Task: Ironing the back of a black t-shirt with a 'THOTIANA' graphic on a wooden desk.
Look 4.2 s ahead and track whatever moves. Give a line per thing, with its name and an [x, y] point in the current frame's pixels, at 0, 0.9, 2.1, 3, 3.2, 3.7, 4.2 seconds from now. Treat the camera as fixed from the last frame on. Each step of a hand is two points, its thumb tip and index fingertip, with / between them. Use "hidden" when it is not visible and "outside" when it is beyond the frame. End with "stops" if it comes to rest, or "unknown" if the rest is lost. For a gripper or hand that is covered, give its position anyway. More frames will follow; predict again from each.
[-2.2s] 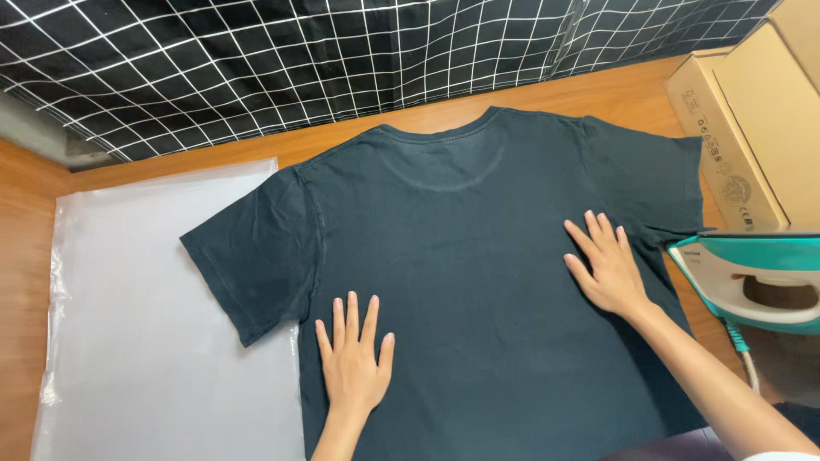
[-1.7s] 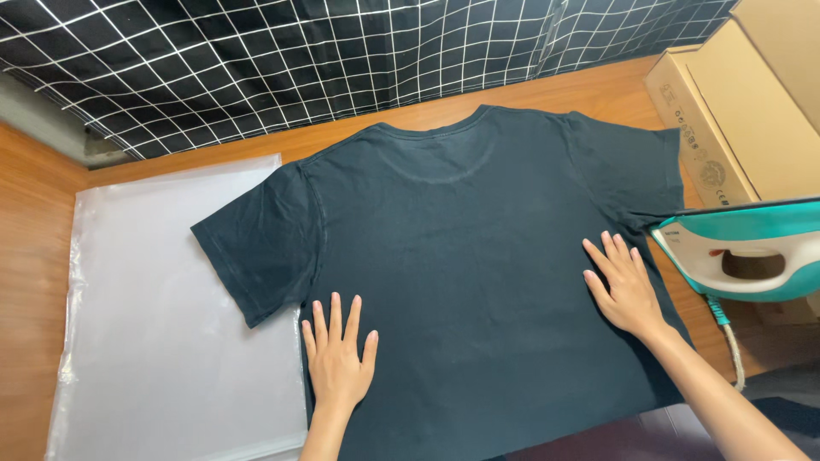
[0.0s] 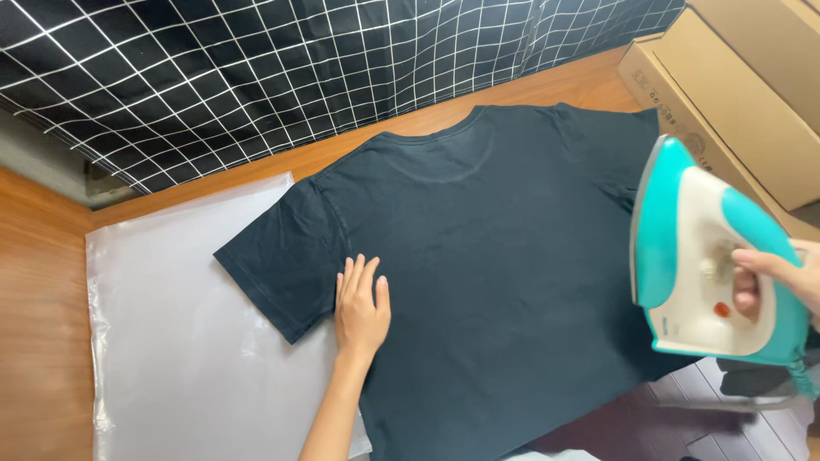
teal and white iron: [711, 256] [364, 301] [368, 211] [365, 259] [367, 223] [356, 207] [362, 202]
left hand: [381, 282]/[376, 260] [315, 232]/[314, 210] [315, 230]/[308, 208] stops
right hand: [731, 255]/[727, 243] [355, 287]/[361, 294] [367, 193]/[375, 199] [361, 236]/[365, 250] [363, 194]/[368, 205] [345, 178]/[353, 188] [354, 176]/[361, 185]

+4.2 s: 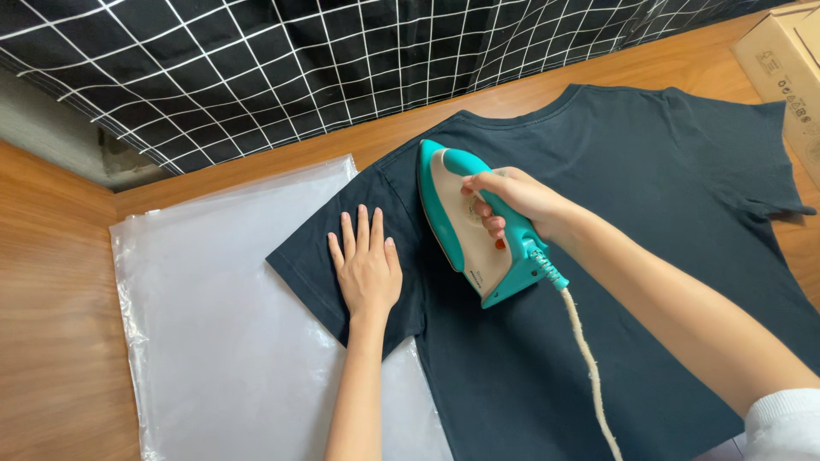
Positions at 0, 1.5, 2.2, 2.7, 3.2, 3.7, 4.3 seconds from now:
teal and white iron: [477, 224] [615, 306] [560, 246] [535, 187] [503, 224] [497, 202] [488, 223]
left hand: [388, 240]/[378, 211] [388, 243]/[380, 212] [484, 246]/[458, 213] [489, 249]/[458, 212] [494, 274]/[445, 228] [478, 266]/[440, 222] [390, 228]/[377, 201]
right hand: [463, 187]/[467, 197] [611, 275]/[613, 284] [557, 227]/[562, 232] [529, 162]/[530, 168] [492, 205]/[498, 209] [486, 165]/[489, 173] [473, 198]/[481, 206]

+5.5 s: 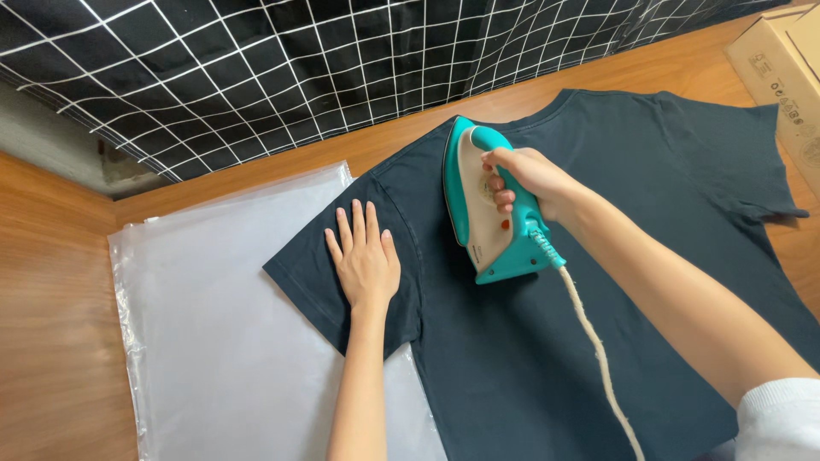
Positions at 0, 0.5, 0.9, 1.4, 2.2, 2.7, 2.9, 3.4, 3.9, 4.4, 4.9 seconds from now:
teal and white iron: [489, 202] [478, 228] [472, 222] [485, 255] [490, 348] [614, 328] [679, 309] [710, 282] [624, 203] [637, 188] [646, 183]
left hand: [385, 234]/[370, 207] [385, 234]/[371, 206] [384, 233]/[370, 206] [383, 233]/[371, 206] [386, 224]/[370, 197] [487, 277]/[463, 246] [487, 277]/[463, 246] [488, 270]/[474, 237] [508, 240]/[494, 208] stops
right hand: [481, 160]/[485, 170] [465, 198]/[472, 207] [460, 189]/[464, 199] [472, 224]/[475, 232] [468, 328]/[469, 334] [604, 299]/[602, 310] [671, 276]/[672, 289] [702, 258]/[712, 272] [620, 180]/[619, 189] [628, 159]/[620, 172] [643, 140]/[637, 154]

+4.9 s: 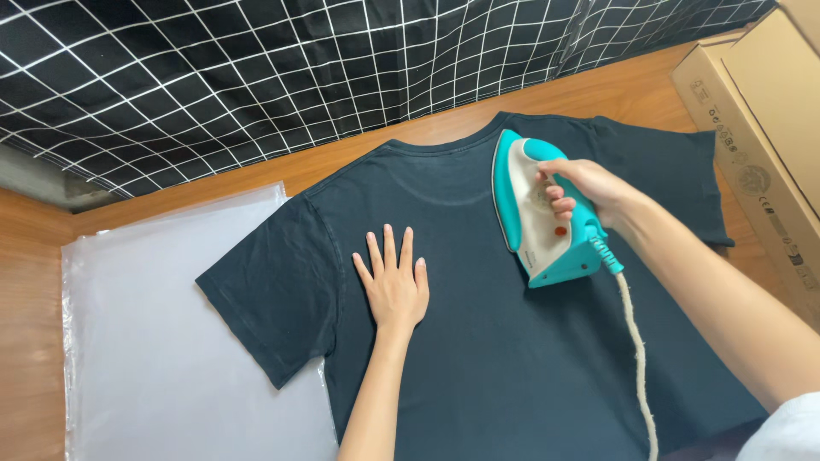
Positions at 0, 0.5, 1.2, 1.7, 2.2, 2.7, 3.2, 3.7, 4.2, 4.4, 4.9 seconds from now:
teal and white iron: [542, 211] [563, 286] [570, 190] [581, 235] [578, 205] [569, 219] [571, 230] [497, 319] [391, 351] [361, 354] [384, 279]
left hand: [421, 262]/[409, 231] [422, 262]/[409, 232] [422, 261]/[409, 231] [422, 262]/[410, 232] [423, 262]/[411, 232] [423, 261]/[411, 232] [420, 260]/[408, 232] [298, 283]/[298, 261] [295, 296]/[292, 269] stops
right hand: [536, 170]/[535, 183] [553, 266]/[560, 274] [565, 148]/[566, 161] [575, 196]/[576, 209] [584, 151]/[580, 165] [581, 166]/[577, 178] [575, 178]/[571, 193] [489, 289]/[490, 295] [371, 325]/[378, 331] [337, 327]/[346, 334] [369, 241]/[375, 249]

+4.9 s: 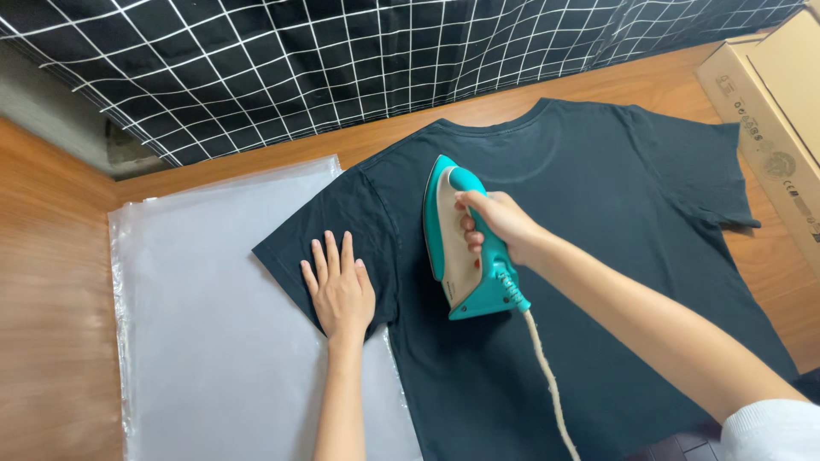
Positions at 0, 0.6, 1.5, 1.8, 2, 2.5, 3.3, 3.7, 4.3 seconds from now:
teal and white iron: [465, 239] [444, 223] [445, 331] [469, 333] [515, 331] [658, 305] [736, 310] [665, 256] [684, 244]
left hand: [357, 264]/[348, 237] [356, 263]/[346, 236] [353, 262]/[345, 238] [397, 262]/[391, 235] [432, 276]/[422, 249] [457, 283]/[437, 252] [460, 276]/[442, 245] [501, 248]/[486, 219] [502, 246]/[487, 217]
right hand: [453, 201]/[454, 210] [430, 196]/[432, 207] [425, 301]/[431, 309] [446, 303]/[451, 317] [496, 300]/[499, 313] [652, 272]/[648, 283] [729, 284]/[720, 293] [659, 234]/[654, 244] [683, 208]/[677, 221]

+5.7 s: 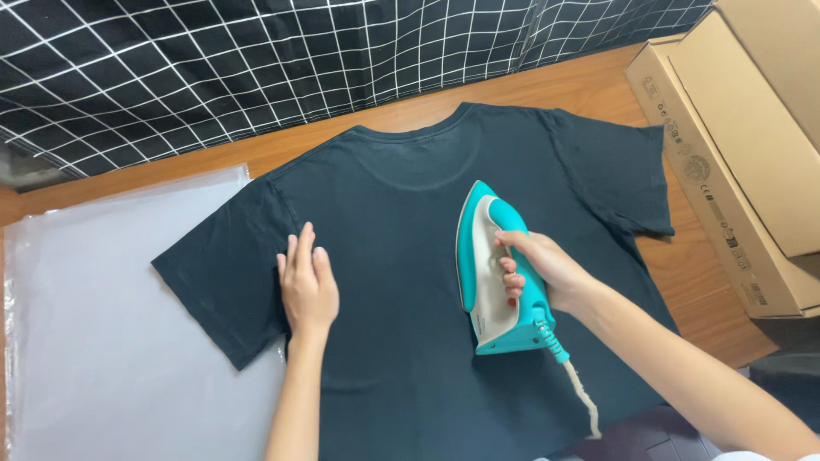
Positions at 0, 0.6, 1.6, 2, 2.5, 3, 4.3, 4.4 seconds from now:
teal and white iron: [498, 271] [378, 327] [344, 262] [316, 244] [323, 235] [323, 259] [451, 343] [483, 336]
left hand: [320, 252]/[310, 226] [254, 290]/[251, 265] [263, 291]/[252, 263] [262, 291]/[251, 261] [263, 291]/[251, 262] [262, 291]/[250, 263] [348, 284]/[327, 259] [352, 285]/[328, 259]
right hand: [493, 235]/[494, 245] [360, 302]/[367, 308] [329, 222]/[336, 230] [300, 219]/[309, 227] [301, 195]/[311, 203] [306, 227]/[312, 233] [433, 314]/[439, 322] [471, 307]/[474, 314]

